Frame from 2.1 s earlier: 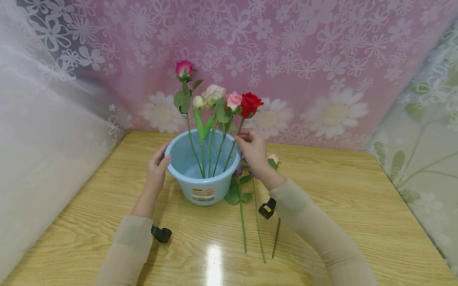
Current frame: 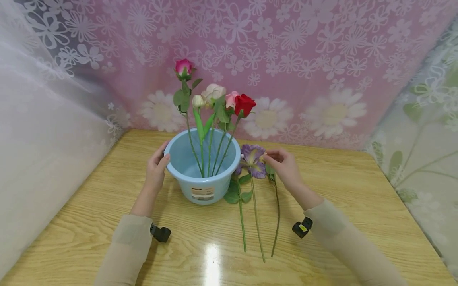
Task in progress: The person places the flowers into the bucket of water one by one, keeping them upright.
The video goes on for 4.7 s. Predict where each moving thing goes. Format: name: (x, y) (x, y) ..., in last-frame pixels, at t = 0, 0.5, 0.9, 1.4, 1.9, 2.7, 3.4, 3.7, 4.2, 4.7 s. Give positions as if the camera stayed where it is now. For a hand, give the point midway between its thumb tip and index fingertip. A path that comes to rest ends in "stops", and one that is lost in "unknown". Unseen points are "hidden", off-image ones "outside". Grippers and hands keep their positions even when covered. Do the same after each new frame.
peach rose: (277, 193) (277, 193) (277, 193) (277, 193) (277, 193) (281, 183) (291, 167) (294, 161) (300, 146) (301, 119)
right hand: (269, 155) (277, 167) (280, 179) (280, 186) (280, 188) (286, 179) (293, 167) (296, 164) (302, 153) (301, 130)

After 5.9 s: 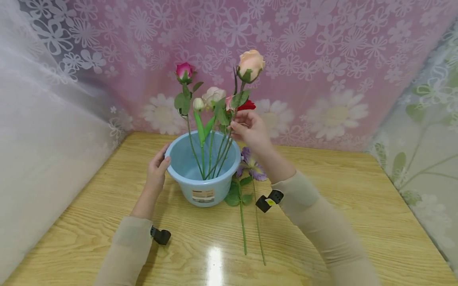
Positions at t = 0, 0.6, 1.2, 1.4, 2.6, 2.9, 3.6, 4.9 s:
peach rose: (237, 107) (201, 118) (186, 131) (182, 133) (180, 137) stops
right hand: (238, 120) (206, 133) (193, 141) (191, 144) (209, 145) (225, 147) (267, 170) (256, 179)

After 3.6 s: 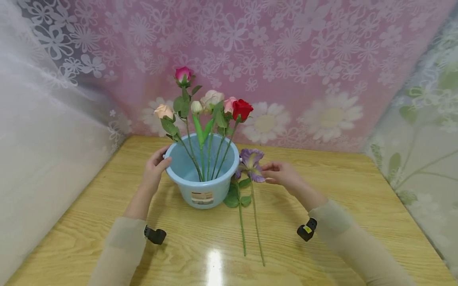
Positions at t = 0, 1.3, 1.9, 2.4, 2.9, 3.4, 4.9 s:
purple iris: (253, 192) (253, 192) (260, 189) (264, 183) (274, 172) (280, 162) (313, 99)
right hand: (265, 172) (254, 180) (261, 177) (267, 171) (277, 163) (283, 158) (306, 109)

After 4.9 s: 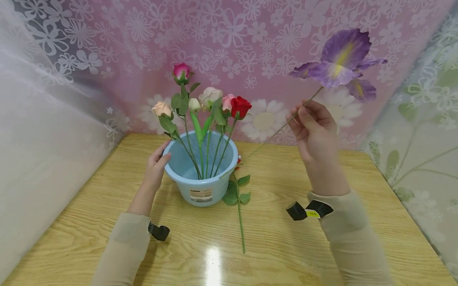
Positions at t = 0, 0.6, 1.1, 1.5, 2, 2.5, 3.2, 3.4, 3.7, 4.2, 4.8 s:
purple iris: (313, 97) (267, 110) (239, 127) (233, 136) (235, 140) (239, 142) stops
right hand: (305, 106) (266, 114) (241, 131) (236, 139) (240, 145) (244, 147) (252, 159) (250, 164) (248, 172) (248, 180) (254, 196)

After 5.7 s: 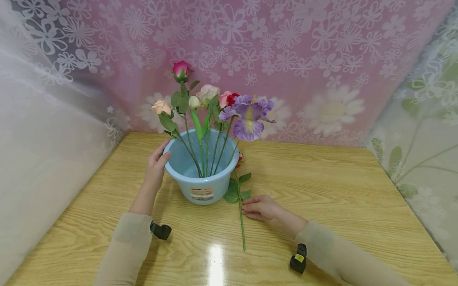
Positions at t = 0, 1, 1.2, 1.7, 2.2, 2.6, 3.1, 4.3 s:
large red rose: (239, 195) (239, 195) (240, 195) (242, 194) (257, 177) (275, 158) (294, 133) (217, 104)
right hand: (248, 205) (245, 204) (245, 203) (247, 203) (262, 187) (274, 176) (287, 163) (217, 137)

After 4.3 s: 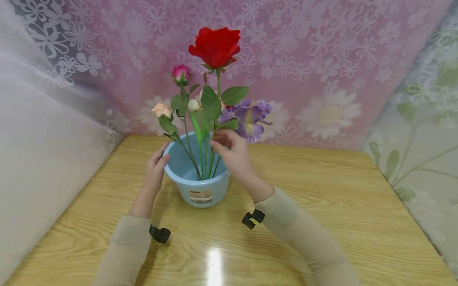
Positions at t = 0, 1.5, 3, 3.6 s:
large red rose: (217, 107) (194, 141) stops
left hand: (174, 149) (174, 148) (213, 158) unknown
right hand: (217, 139) (227, 159) (296, 166) unknown

